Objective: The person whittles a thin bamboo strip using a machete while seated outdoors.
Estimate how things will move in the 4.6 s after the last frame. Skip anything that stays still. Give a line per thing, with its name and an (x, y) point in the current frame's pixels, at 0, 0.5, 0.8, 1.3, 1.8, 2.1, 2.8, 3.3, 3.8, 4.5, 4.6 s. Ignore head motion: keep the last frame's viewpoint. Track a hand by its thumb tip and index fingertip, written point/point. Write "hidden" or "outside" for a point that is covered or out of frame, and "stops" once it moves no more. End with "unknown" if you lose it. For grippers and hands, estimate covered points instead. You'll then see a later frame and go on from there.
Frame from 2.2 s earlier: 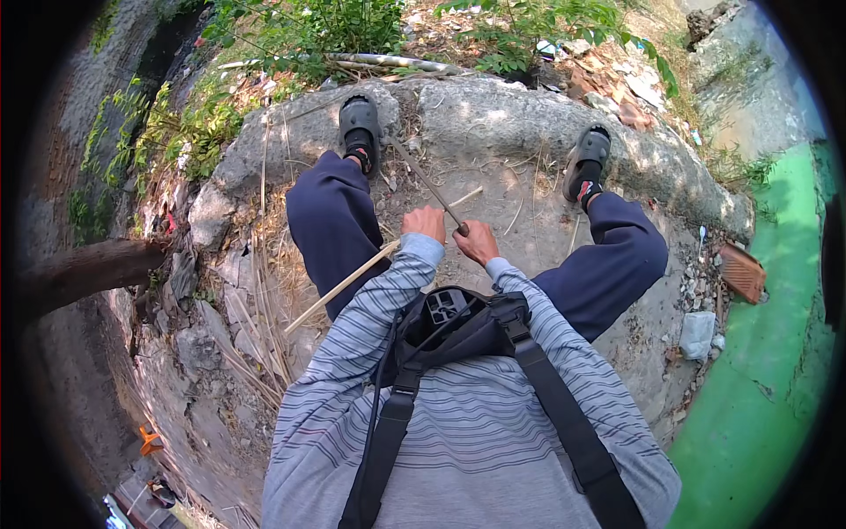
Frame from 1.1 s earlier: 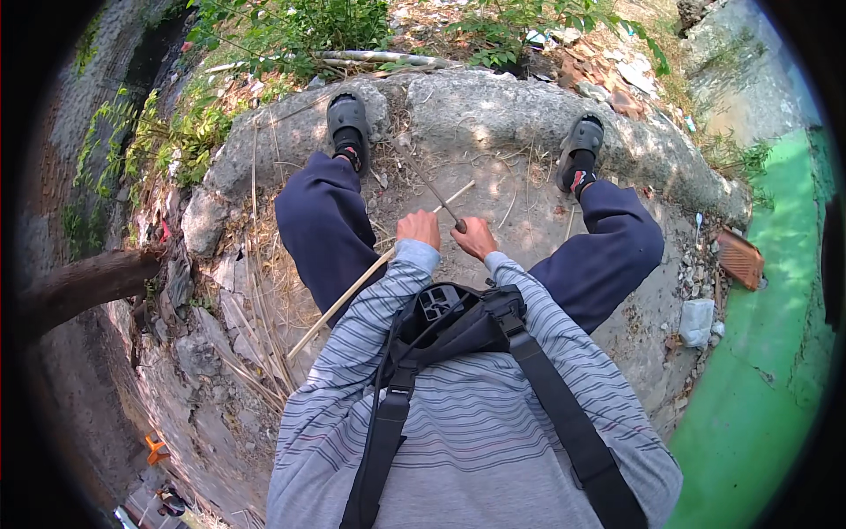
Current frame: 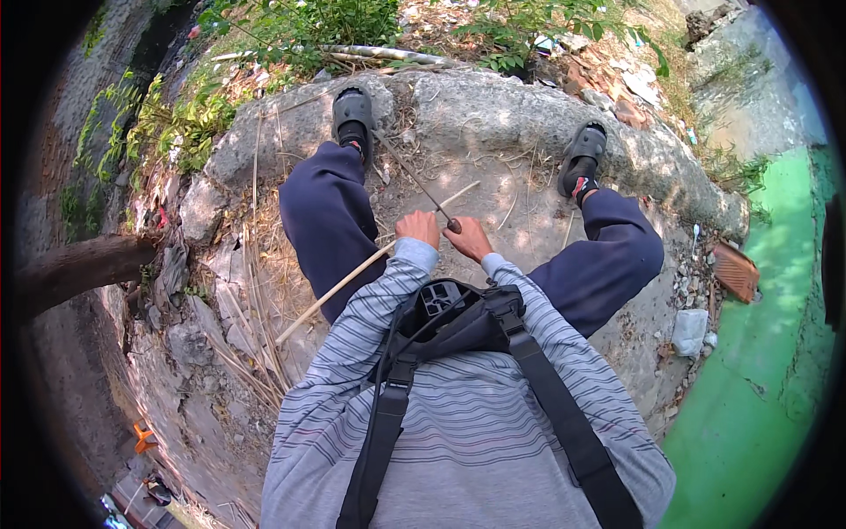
thin bamboo strip: (386, 249) (386, 250) (390, 251) (396, 252) (397, 250) (381, 248) (321, 284) (399, 215) (414, 233) (411, 249) (412, 247)
machete with dark handle: (423, 186) (417, 188) (439, 193) (460, 199) (471, 195) (438, 185) (486, 170) (454, 143) (442, 175) (465, 183) (461, 191)
left hand: (426, 222)/(424, 227) (427, 222)/(425, 225) (429, 220)/(427, 225) (436, 220)/(434, 224) (437, 219)/(435, 223) (424, 219)/(422, 223) (359, 263)/(354, 265) (434, 189)/(426, 192) (443, 218)/(432, 215) (440, 227)/(438, 227) (439, 223)/(438, 223)
right hand: (445, 230)/(452, 230) (439, 231)/(447, 232) (448, 227)/(458, 229) (467, 227)/(474, 229) (476, 225)/(483, 227) (459, 227)/(463, 227) (489, 207)/(494, 211) (462, 195)/(468, 198) (456, 219)/(465, 217) (469, 220)/(478, 223) (467, 224)/(477, 227)

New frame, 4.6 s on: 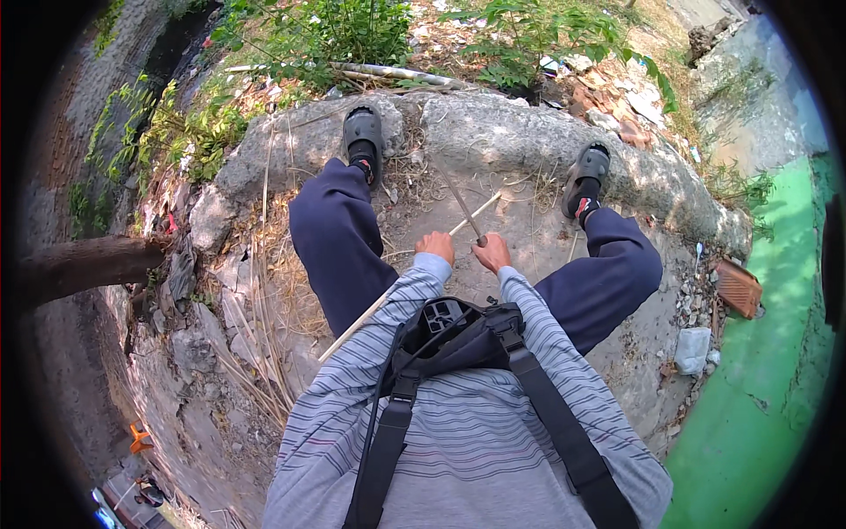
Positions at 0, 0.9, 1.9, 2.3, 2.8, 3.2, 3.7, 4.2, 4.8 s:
thin bamboo strip: (418, 266) (430, 276) (395, 271) (390, 264) (405, 253) (405, 263) (397, 273) (406, 266) (406, 263)
machete with dark handle: (467, 212) (470, 209) (443, 198) (445, 188) (421, 194) (442, 190) (470, 185) (452, 179) (445, 183)
left hand: (445, 243)/(443, 243) (456, 254)/(451, 258) (420, 257)/(417, 255) (419, 253)/(414, 248) (427, 232)/(425, 241) (430, 242)/(428, 250) (424, 249)/(418, 257) (431, 247)/(429, 248) (433, 245)/(429, 240)
right hand: (472, 245)/(482, 247) (478, 248)/(483, 251) (462, 243)/(470, 247) (459, 237)/(468, 240) (448, 239)/(454, 239) (460, 237)/(465, 238) (475, 232)/(482, 236) (465, 234)/(470, 235) (458, 236)/(466, 240)

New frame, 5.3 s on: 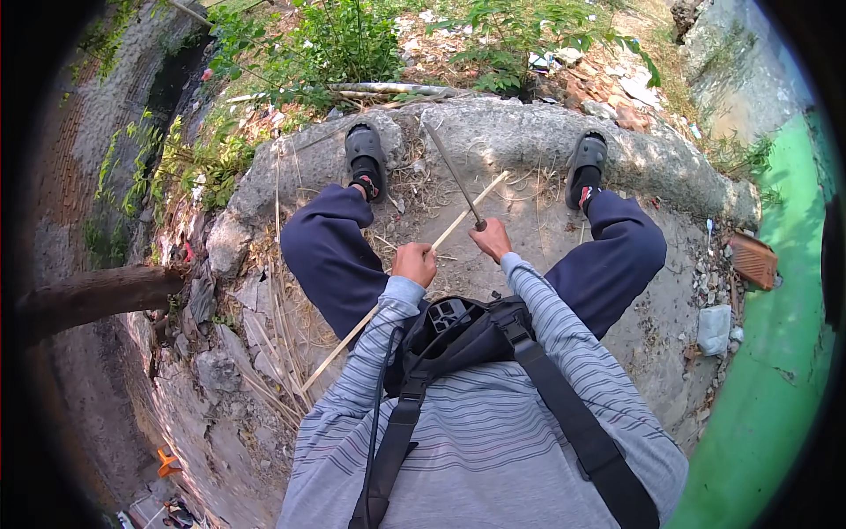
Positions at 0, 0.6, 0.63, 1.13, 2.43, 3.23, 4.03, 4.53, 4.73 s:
thin bamboo strip: (408, 274) (405, 270) (404, 270) (393, 273) (383, 273) (299, 315) (297, 312) (374, 226) (379, 223)
machete with dark handle: (459, 183) (430, 198) (431, 197) (441, 188) (470, 157) (501, 191) (487, 238) (516, 207) (504, 210)
left hand: (433, 253)/(431, 249) (428, 249)/(425, 247) (427, 250)/(423, 249) (416, 255)/(414, 253) (392, 271)/(392, 266) (308, 304)/(307, 301) (312, 293)/(311, 289) (383, 212)/(389, 218) (393, 206)/(398, 213)
right hand: (470, 233)/(478, 236) (462, 236)/(469, 238) (461, 236)/(469, 237) (464, 232)/(473, 233) (492, 204)/(498, 202) (496, 228)/(501, 235) (518, 245)/(509, 225) (526, 223)/(530, 224) (518, 225)/(519, 229)

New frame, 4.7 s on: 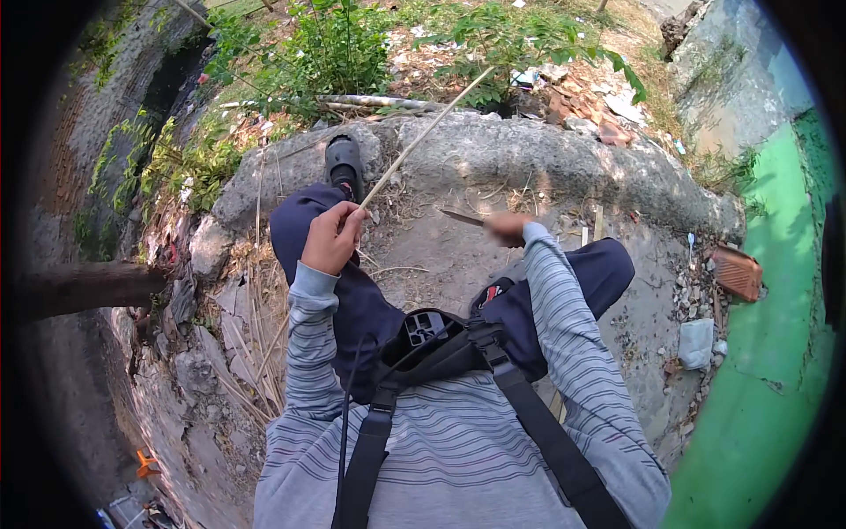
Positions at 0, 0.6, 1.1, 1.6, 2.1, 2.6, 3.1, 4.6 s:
thin bamboo strip: (345, 226) (350, 216) (386, 226) (411, 254) (415, 262) (416, 260) (411, 253) (406, 254)
machete with dark handle: (477, 222) (484, 207) (514, 163) (431, 189) (416, 207) (420, 203) (421, 196) (420, 195)
left hand: (359, 211)/(364, 218) (361, 202)/(373, 212) (396, 213)/(400, 226) (429, 235)/(423, 237) (433, 241)/(429, 246) (430, 236)/(427, 243) (429, 233)/(423, 241) (421, 236)/(415, 241)
right hand: (491, 237)/(492, 241) (485, 224)/(487, 227) (508, 202)/(511, 216) (457, 233)/(470, 234) (443, 247)/(454, 242) (448, 246)/(453, 243) (452, 242)/(455, 238) (458, 235)/(462, 230)

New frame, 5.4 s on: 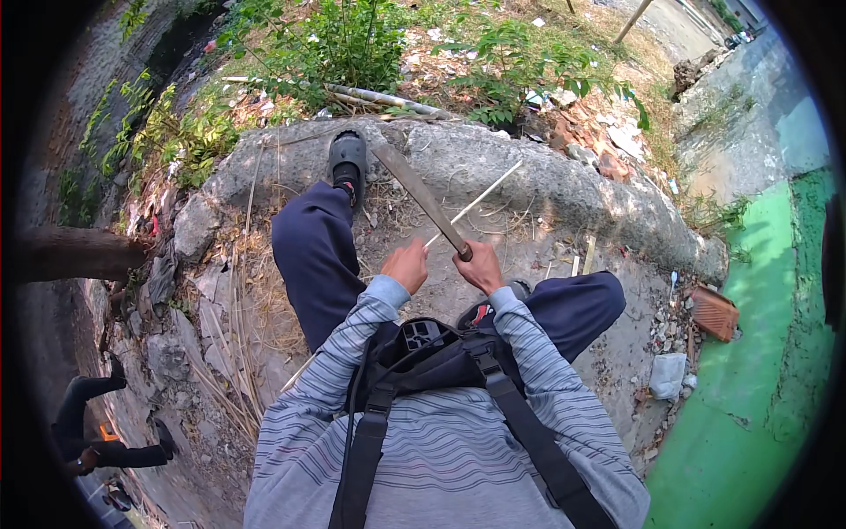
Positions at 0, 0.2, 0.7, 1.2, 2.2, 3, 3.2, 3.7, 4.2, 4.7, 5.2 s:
thin bamboo strip: (406, 264) (408, 266) (398, 277) (381, 277) (400, 280) (400, 275) (401, 280) (393, 286) (392, 284) (392, 284) (381, 287)
machete with dark handle: (427, 202) (415, 215) (449, 195) (490, 188) (416, 214) (421, 207) (416, 215) (432, 205) (433, 206) (433, 212) (458, 193)
left hand: (425, 249)/(417, 253) (425, 252)/(417, 256) (419, 260)/(410, 263) (405, 261)/(396, 265) (418, 264)/(415, 274) (420, 255)/(413, 270) (421, 257)/(415, 272) (416, 264)/(410, 277) (414, 264)/(408, 278) (411, 267)/(405, 283) (401, 271)/(392, 286)
right hand: (456, 256)/(460, 252) (455, 259)/(458, 255) (465, 251)/(473, 251) (482, 243)/(490, 247) (450, 264)/(456, 261) (448, 263)/(455, 261) (449, 264)/(457, 262) (461, 255)/(470, 255) (460, 257)/(468, 257) (458, 263)/(465, 259) (472, 250)/(479, 250)

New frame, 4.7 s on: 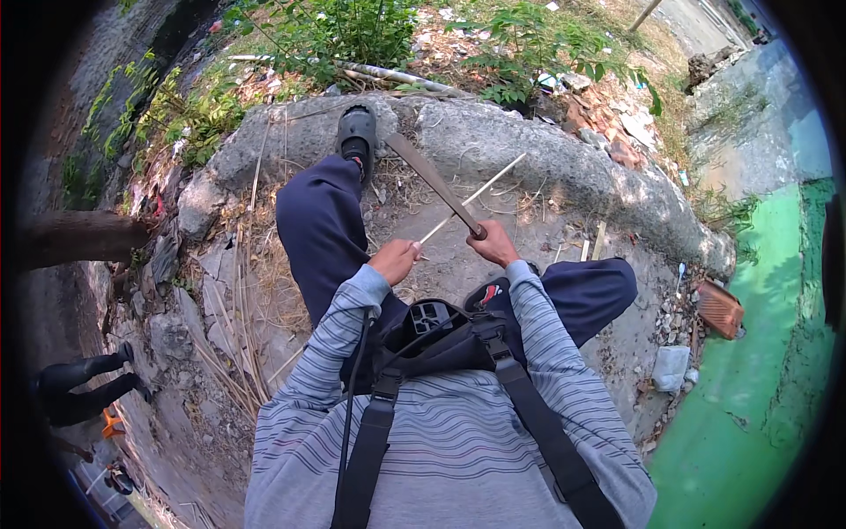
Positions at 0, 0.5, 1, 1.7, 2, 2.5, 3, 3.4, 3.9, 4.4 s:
thin bamboo strip: (399, 261) (388, 264) (390, 257) (411, 247) (405, 253) (403, 247) (398, 255) (406, 253) (402, 251) (392, 259)
machete with dark handle: (442, 188) (468, 170) (426, 190) (468, 174) (455, 187) (452, 183) (444, 188) (445, 187) (452, 178) (469, 171)
left hand: (419, 244)/(412, 260) (408, 248)/(399, 263) (412, 241)/(403, 256) (427, 237)/(417, 250) (423, 242)/(411, 255) (422, 238)/(411, 251) (416, 242)/(405, 256) (424, 241)/(412, 256) (418, 242)/(406, 259) (408, 248)/(395, 263)
right hand: (467, 240)/(474, 237) (481, 227)/(488, 228) (459, 243)/(465, 240) (491, 230)/(495, 227) (487, 234)/(491, 235) (472, 236)/(479, 235) (476, 235)/(481, 234) (474, 241)/(480, 241) (485, 228)/(488, 225) (489, 224)/(494, 221)

